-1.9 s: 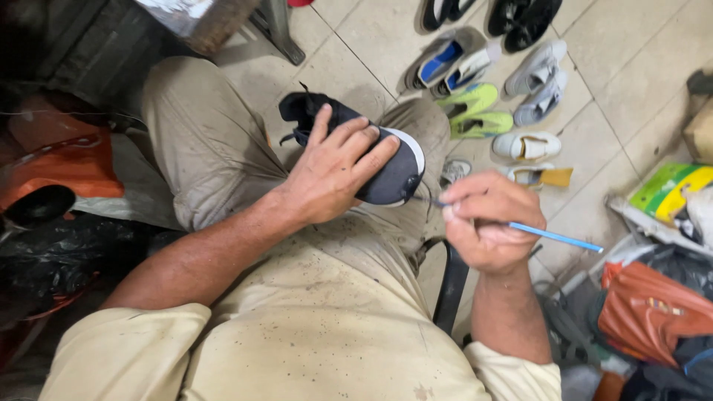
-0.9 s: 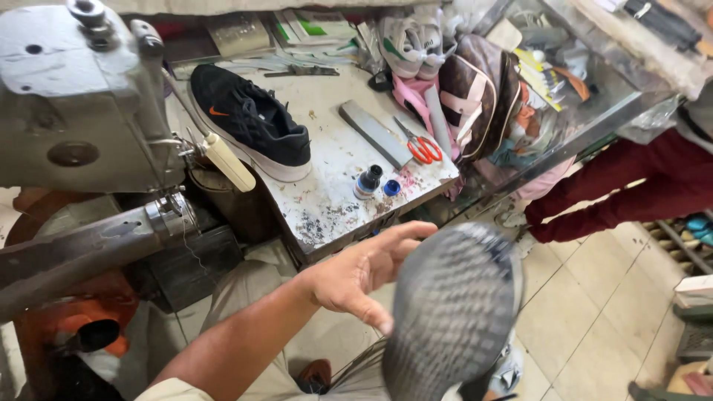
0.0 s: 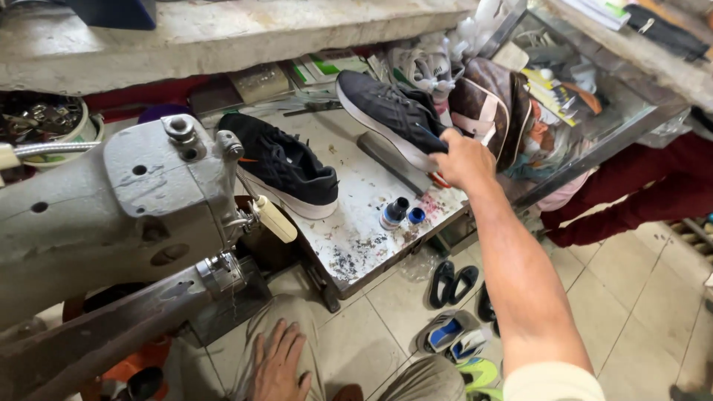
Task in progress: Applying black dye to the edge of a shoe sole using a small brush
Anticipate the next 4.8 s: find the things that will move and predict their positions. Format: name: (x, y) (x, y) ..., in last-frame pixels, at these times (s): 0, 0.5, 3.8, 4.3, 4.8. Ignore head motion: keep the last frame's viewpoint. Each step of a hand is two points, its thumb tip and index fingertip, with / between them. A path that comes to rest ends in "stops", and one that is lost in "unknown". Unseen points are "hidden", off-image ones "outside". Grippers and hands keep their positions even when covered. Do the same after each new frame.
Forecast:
right hand: (430, 157)/(441, 146) (439, 149)/(454, 129) (394, 400)/(393, 395) (388, 391)/(388, 383) (410, 391)/(406, 386)

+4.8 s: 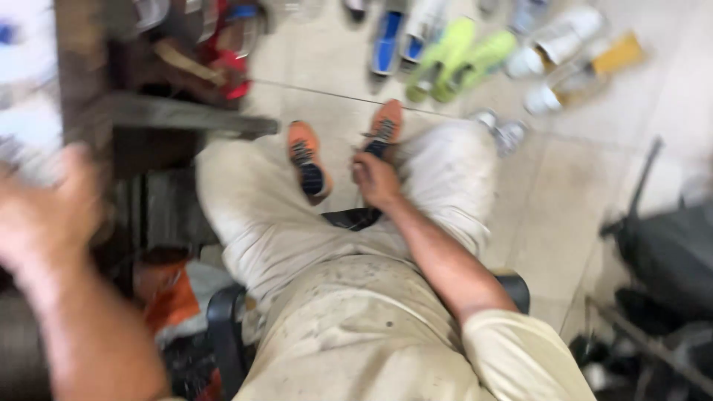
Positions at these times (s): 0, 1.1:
left hand: (74, 151)/(12, 164) (32, 78)/outside
right hand: (356, 166)/(353, 161) outside

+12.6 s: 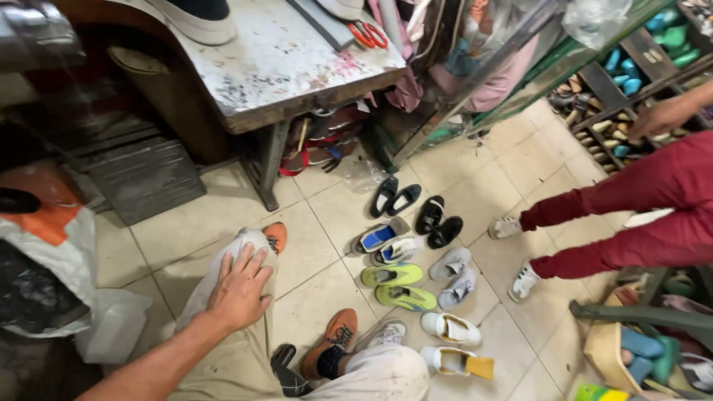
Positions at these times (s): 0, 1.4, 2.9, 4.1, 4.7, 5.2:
lime green sports shoe: (405, 297) (405, 297) (405, 297) (405, 297) (414, 297) (382, 301)
lime green sports shoe: (392, 275) (392, 275) (392, 275) (392, 275) (398, 277) (373, 279)
left hand: (270, 301)/(269, 278) (264, 293)/(271, 232) (347, 271)/(389, 308) (314, 280)/(328, 240) (324, 262)/(313, 231) (336, 256)/(325, 229)
right hand: (431, 388)/(430, 379) (391, 374)/(404, 369) (277, 384)/(298, 336) (340, 297)/(344, 293) (376, 282)/(386, 279) (351, 284)/(351, 280)

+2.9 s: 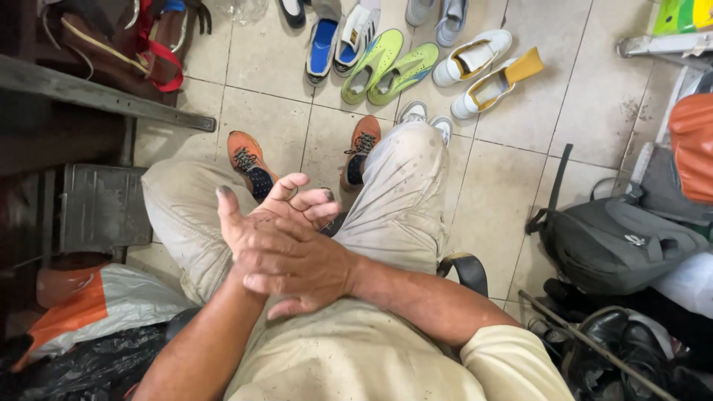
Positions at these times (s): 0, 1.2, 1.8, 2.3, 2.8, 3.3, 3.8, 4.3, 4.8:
lime green sports shoe: (403, 72) (403, 72) (408, 61) (379, 96) (334, 118) (323, 153) (331, 164) (335, 162) (334, 156)
lime green sports shoe: (372, 65) (372, 65) (376, 58) (355, 86) (346, 93) stops
left hand: (218, 191)/(301, 179) (257, 183)/(223, 138) (246, 159)/(206, 140) (247, 145)/(211, 128) (234, 173)/(209, 154) (321, 194)/(307, 171) (321, 191)/(317, 172) (317, 191)/(319, 170) (308, 195)/(319, 168)
right hand: (271, 318)/(246, 279) (322, 148)/(326, 138) (355, 91)/(364, 75) (334, 117)/(333, 110) (334, 125)/(335, 121) (308, 216)/(312, 216) (342, 174)/(345, 154) (346, 176)/(347, 158) (342, 178)/(343, 160)

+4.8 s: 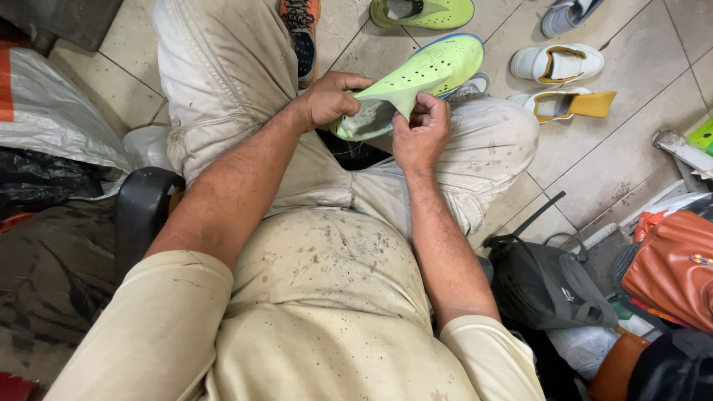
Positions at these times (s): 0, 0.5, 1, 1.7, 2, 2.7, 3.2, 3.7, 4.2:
lime green sports shoe: (410, 86) (413, 83) (415, 80) (415, 78) (384, 94) (421, 37) (422, 24) stops
lime green sports shoe: (421, 12) (421, 12) (421, 12) (421, 12) (421, 12) (421, 12) (425, 9) (389, 9) (372, 11)
left hand: (354, 112)/(379, 87) (354, 110)/(381, 85) (356, 109)/(382, 84) (358, 106)/(381, 81) (377, 106)/(366, 48) (320, 29)/outside outside outside (330, 6)/outside
right hand: (403, 116)/(417, 96) (403, 115)/(417, 98) (405, 113)/(418, 97) (402, 105)/(420, 91) (398, 99)/(408, 91) (422, 59)/(426, 59) (394, 15)/outside (359, 34)/(352, 32) outside

